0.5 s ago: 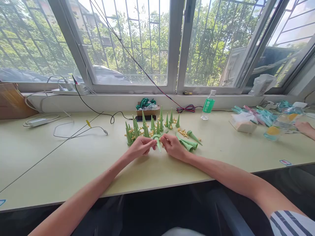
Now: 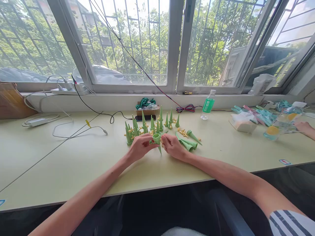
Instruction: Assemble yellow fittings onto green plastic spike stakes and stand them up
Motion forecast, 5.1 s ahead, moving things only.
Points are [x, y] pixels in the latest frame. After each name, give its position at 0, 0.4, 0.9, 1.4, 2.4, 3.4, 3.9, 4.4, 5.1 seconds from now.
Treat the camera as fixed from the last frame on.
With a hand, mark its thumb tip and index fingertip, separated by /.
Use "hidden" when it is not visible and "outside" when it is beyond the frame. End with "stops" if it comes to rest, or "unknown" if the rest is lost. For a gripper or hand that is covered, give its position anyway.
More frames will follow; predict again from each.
left hand: [159, 145]/[153, 147] [156, 137]/[156, 149] [153, 136]/[158, 152] [159, 146]/[156, 147] [156, 139]/[158, 153] [159, 144]/[156, 140] [157, 143]/[156, 137] [156, 138]/[155, 153] [159, 146]/[160, 145]

